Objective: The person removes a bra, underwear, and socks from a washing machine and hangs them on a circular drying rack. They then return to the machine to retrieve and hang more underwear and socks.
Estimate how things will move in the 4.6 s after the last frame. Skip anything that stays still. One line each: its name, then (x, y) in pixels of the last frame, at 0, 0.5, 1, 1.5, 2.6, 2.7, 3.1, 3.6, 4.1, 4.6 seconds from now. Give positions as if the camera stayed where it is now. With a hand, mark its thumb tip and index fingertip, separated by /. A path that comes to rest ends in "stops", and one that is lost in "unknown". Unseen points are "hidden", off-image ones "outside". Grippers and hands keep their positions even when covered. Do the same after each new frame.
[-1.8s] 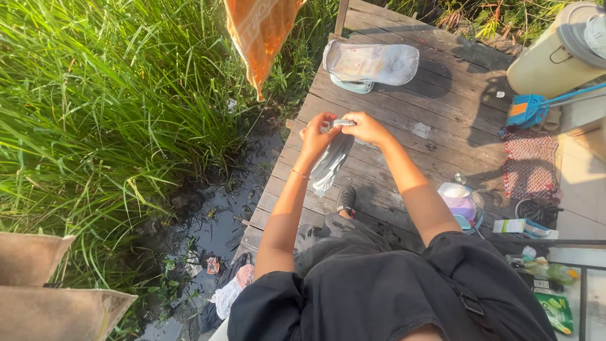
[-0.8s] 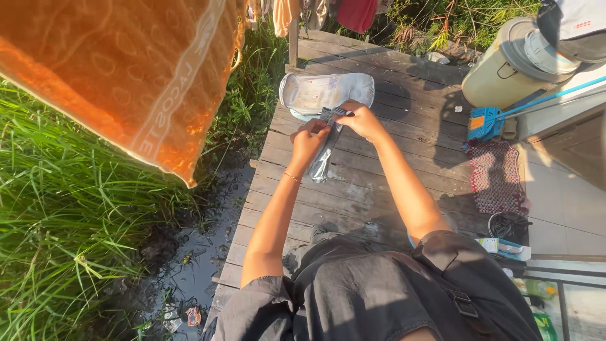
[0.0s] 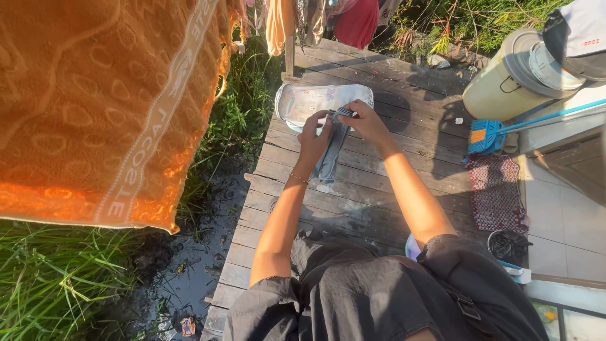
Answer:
gray striped underwear: (332, 147) (314, 88) (308, 62) (307, 25) (317, 2) (318, 2) outside outside outside outside
left hand: (330, 122)/(327, 114) (318, 59)/(321, 49) (313, 46)/(312, 42) outside outside outside outside outside outside outside
right hand: (340, 119)/(341, 113) (325, 61)/(323, 56) (312, 40)/(313, 37) outside outside outside outside outside outside outside

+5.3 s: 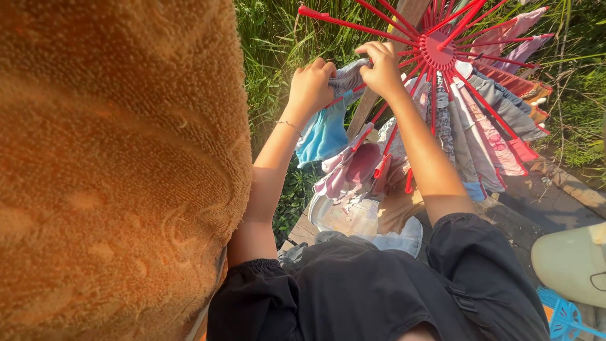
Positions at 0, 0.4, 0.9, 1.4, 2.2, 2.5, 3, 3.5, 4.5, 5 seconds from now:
gray striped underwear: (345, 83) (335, 86) (338, 80) (326, 82) (338, 83) (339, 91) (350, 89) (342, 94) (346, 76) (351, 116)
left hand: (326, 84)/(332, 75) (315, 91)/(326, 69) (299, 73)/(302, 67) (302, 70)/(306, 63) (308, 75)/(304, 64) (312, 88)/(307, 76) (330, 92)/(324, 80) (303, 93)/(299, 91) (287, 77)/(284, 75) (299, 103)/(298, 103)
right hand: (363, 66)/(357, 52) (350, 69)/(344, 68) (381, 60)/(377, 57) (338, 71)/(332, 66) (353, 80)/(349, 63) (355, 73)/(352, 69) (369, 73)/(365, 69) (349, 80)/(346, 74) (369, 65)/(379, 49) (362, 92)/(370, 75)

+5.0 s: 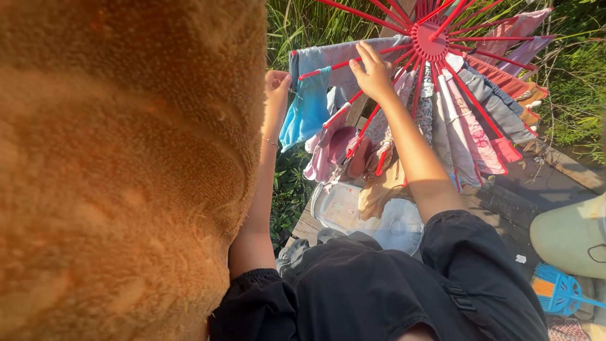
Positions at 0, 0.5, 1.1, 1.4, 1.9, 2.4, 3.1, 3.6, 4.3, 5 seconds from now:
left hand: (290, 75)/(289, 76) (307, 104)/(303, 97) (321, 173)/(317, 168) (321, 221)/(320, 216) outside outside outside outside outside outside
right hand: (351, 62)/(358, 45) (381, 108)/(384, 95) (398, 169)/(395, 157) (400, 201)/(394, 187) (306, 283)/(290, 267) outside outside outside outside outside

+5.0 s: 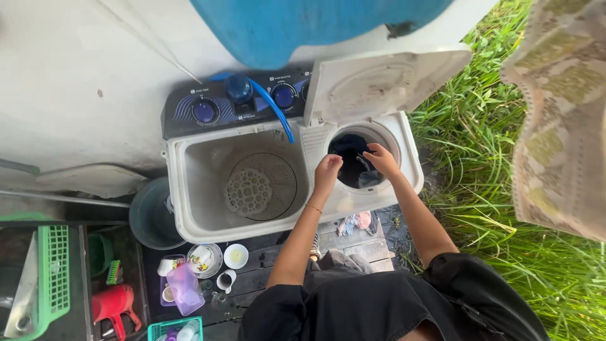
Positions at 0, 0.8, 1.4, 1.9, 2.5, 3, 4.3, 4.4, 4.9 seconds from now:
gray striped underwear: hidden hidden (376, 159) (426, 214) outside outside outside outside outside
left hand: (341, 160)/(341, 159) (356, 160)/(356, 157) (371, 177)/(362, 149) (409, 202)/(412, 197) outside outside outside outside outside
right hand: (363, 151)/(367, 143) (366, 193)/(364, 189) (395, 157)/(396, 149) (457, 227)/(461, 223) outside outside outside outside outside

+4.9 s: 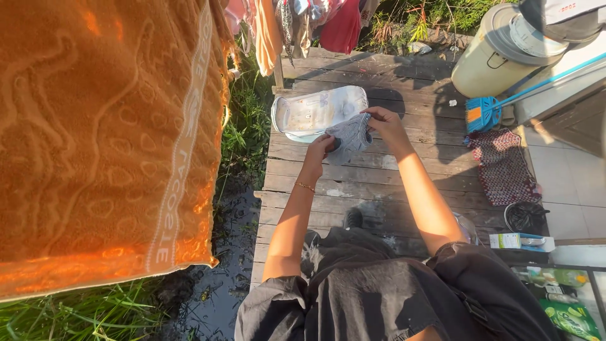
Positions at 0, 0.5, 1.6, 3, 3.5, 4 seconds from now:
gray striped underwear: (349, 136) (366, 105) (381, 46) outside outside outside
left hand: (331, 138)/(333, 135) (342, 110)/(345, 114) (367, 51)/(368, 51) outside outside outside
right hand: (368, 119)/(362, 113) (382, 82)/(377, 76) (398, 9)/(390, 7) outside outside outside

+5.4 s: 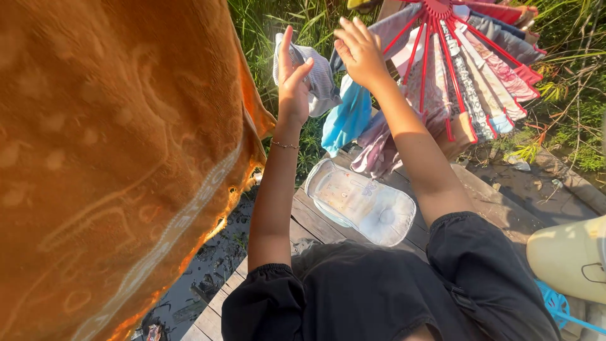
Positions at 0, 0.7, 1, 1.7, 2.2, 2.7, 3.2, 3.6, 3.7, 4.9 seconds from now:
gray striped underwear: (314, 78) outside outside outside (328, 3) (331, 40) (346, 40) (349, 39) (350, 38) (353, 34)
red circular drying rack: (437, 7) outside outside (433, 2) stops
left hand: (311, 63)/(289, 25) outside outside outside outside (338, 33)/(320, 2) (348, 41)/(335, 14) (349, 52)/(340, 26) (348, 53)/(340, 28) (346, 52)/(341, 34)
right hand: (337, 44)/(338, 31) (348, 50)/(350, 44) (347, 41)/(354, 32) (346, 37)/outside (347, 41)/(345, 7) (348, 37)/(345, 35) (362, 23)/(360, 28) (364, 19)/(364, 15) (365, 18)/(365, 13) (356, 41)/(358, 17)

